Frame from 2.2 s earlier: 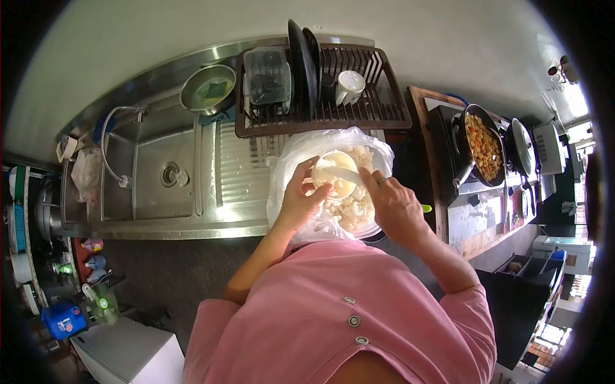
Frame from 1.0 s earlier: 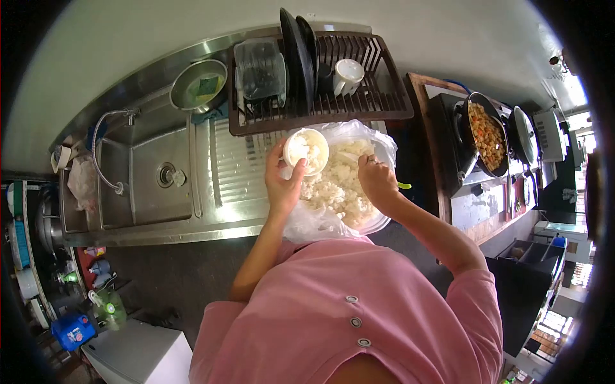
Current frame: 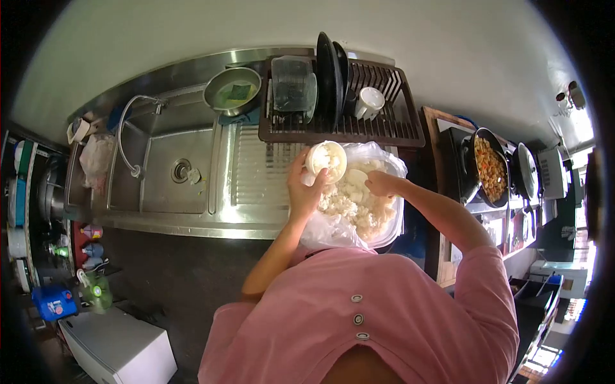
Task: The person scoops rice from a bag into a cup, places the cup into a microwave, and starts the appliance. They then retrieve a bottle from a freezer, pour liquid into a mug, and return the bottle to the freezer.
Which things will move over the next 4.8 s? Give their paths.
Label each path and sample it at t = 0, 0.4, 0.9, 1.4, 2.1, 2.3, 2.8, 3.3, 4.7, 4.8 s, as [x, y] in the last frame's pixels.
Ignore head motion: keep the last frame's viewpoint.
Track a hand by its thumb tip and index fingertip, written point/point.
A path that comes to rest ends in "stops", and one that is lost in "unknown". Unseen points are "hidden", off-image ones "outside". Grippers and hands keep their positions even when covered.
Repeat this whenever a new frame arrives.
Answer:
white cup for rice: [326, 161] [324, 161] [353, 182] [366, 191] [363, 191] [363, 193] [363, 194] [360, 192] [379, 209] [385, 216]
white rice paddle with green handle: [365, 180] [371, 186] [390, 174] [387, 197] [389, 198] [382, 203] [394, 194] [391, 206] [403, 227] [403, 227]
left hand: [324, 171]/[307, 151] [323, 168]/[307, 148] [350, 190]/[337, 166] [361, 201]/[352, 176] [361, 204]/[348, 174] [361, 206]/[347, 174] [360, 206]/[348, 177] [356, 202]/[348, 173] [370, 190]/[375, 187] [377, 199]/[379, 195]
right hand: [364, 184]/[371, 187] [374, 188]/[380, 192] [401, 192]/[400, 184] [407, 208]/[402, 195] [411, 209]/[409, 201] [400, 213]/[397, 207] [415, 205]/[412, 197] [411, 216]/[405, 202] [385, 224]/[386, 203] [391, 232]/[391, 210]

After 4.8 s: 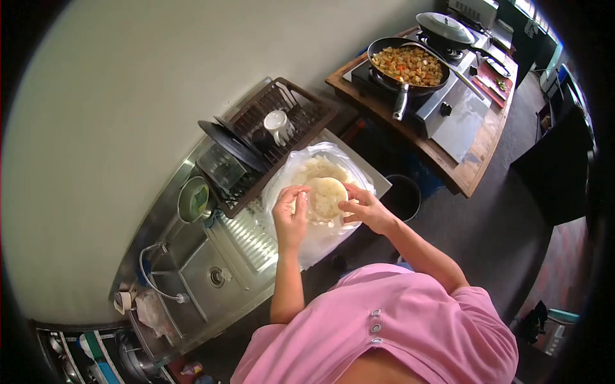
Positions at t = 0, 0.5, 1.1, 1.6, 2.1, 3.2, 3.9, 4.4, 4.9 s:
white cup for rice: [327, 198] [540, 189] [570, 177] [575, 139] [568, 99] [540, 52] [514, 23] stops
left hand: [304, 194]/[305, 190] [454, 172]/[452, 154] [549, 183]/[551, 184] [566, 151]/[564, 146] [555, 97]/[555, 90] [518, 41]/[513, 37] [505, 17]/[504, 15] [500, 8]/[497, 5] [500, 9]/[498, 7]
right hand: [340, 204]/[335, 188] [488, 201]/[475, 182] [546, 195]/[542, 188] [563, 160]/[558, 156] [562, 115]/[558, 113] [541, 63]/[539, 63] [510, 32]/[508, 32] [494, 24]/[491, 21] [493, 24]/[490, 22]

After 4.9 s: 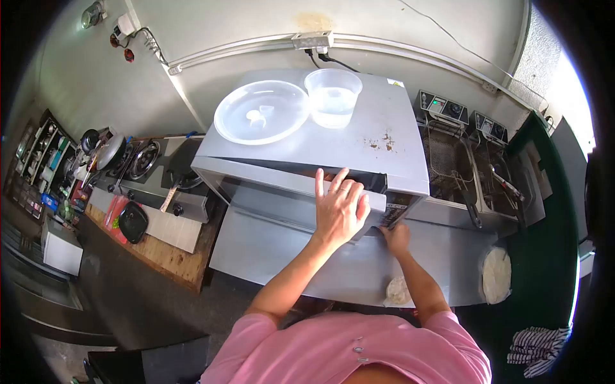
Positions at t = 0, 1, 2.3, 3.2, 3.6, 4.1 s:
white cup for rice: [398, 291] [396, 296] hidden [312, 170] stops
microwave door: [293, 200] [202, 256] stops
small clear plastic tub: [332, 98] [332, 98] [299, 196] [270, 174] [273, 169] [278, 162]
left hand: [361, 197]/[362, 188] [195, 313]/[184, 305] [281, 220]/[267, 214] [275, 175]/[267, 172] [278, 149]/[271, 143] [309, 267]/[306, 260]
right hand: [379, 230]/[390, 222] [407, 285]/[402, 291] [310, 174]/[312, 178] [395, 281]/[388, 276] [404, 293]/[399, 287] [400, 258]/[395, 249]

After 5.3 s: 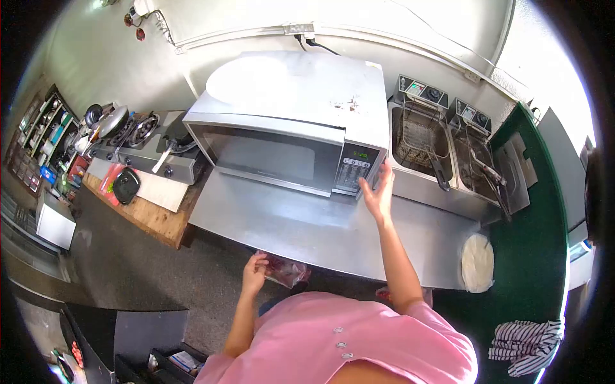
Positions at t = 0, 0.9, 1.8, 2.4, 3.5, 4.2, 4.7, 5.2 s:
round clear plastic lid: [248, 81] [248, 81] [248, 81] [248, 80] [144, 256] [110, 255] [115, 220] [112, 261]
left hand: [264, 266]/[264, 256] [325, 149]/[324, 123] [211, 111]/[196, 102] [218, 78]/[204, 77] [135, 279]/[130, 275] [99, 271]/[100, 271] [107, 239]/[103, 235] [104, 282]/[102, 282]
right hand: [362, 180]/[387, 160] [367, 176]/[388, 158] [354, 167]/[385, 155] [354, 177]/[381, 163] [345, 189]/[371, 180] [345, 189]/[369, 186] [355, 206]/[370, 188] [176, 193]/[182, 200]

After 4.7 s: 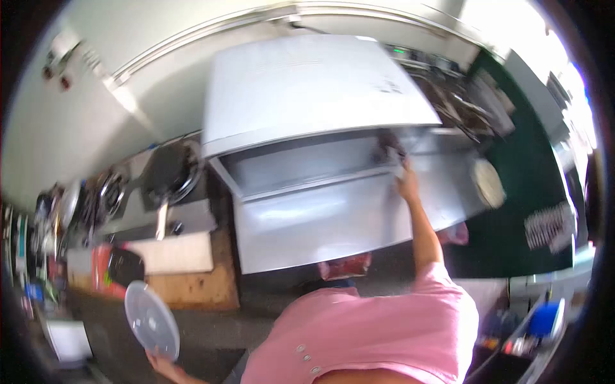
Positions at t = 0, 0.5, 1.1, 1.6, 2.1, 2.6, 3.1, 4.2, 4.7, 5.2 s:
round clear plastic lid: [152, 321] [173, 365] [134, 364] [93, 356] [73, 355] [56, 321] [44, 307] [25, 271] hidden hidden
left hand: [157, 348]/[147, 344] outside outside [96, 368]/[98, 367] [80, 367]/[79, 369] [53, 331]/[52, 330] [42, 314]/[42, 315] [24, 276]/[24, 277] unknown
right hand: [397, 176]/[408, 156] [225, 251]/[237, 255] [123, 359]/[104, 350] [85, 349]/[76, 343] [70, 348]/[69, 343] [56, 321]/[55, 314] [42, 301]/[42, 299] [33, 258]/[33, 256] [31, 252]/[31, 250] [29, 251]/[30, 249]

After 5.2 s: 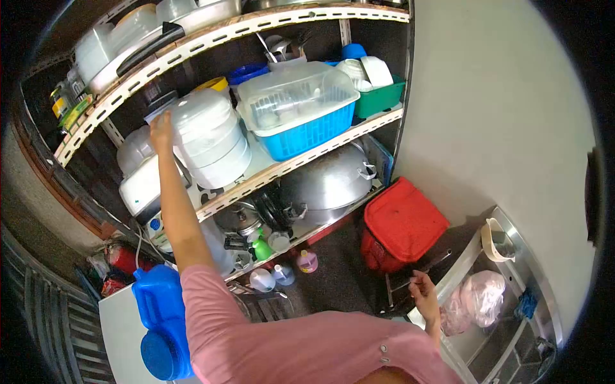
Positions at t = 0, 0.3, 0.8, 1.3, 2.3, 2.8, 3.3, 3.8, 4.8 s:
white chest freezer lid: [123, 341] [123, 341] [123, 341] [123, 341] [152, 372] [155, 372] [143, 383] outside outside
plastic bottle with white cap: hidden hidden hidden hidden hidden hidden hidden outside [174, 383]
left hand: [169, 111]/[158, 114] [175, 116]/[161, 118] [189, 135]/[174, 129] outside outside outside unknown
right hand: [410, 286]/[414, 274] [403, 279]/[407, 264] [316, 359]/[290, 339] outside outside outside outside outside outside/[179, 383]

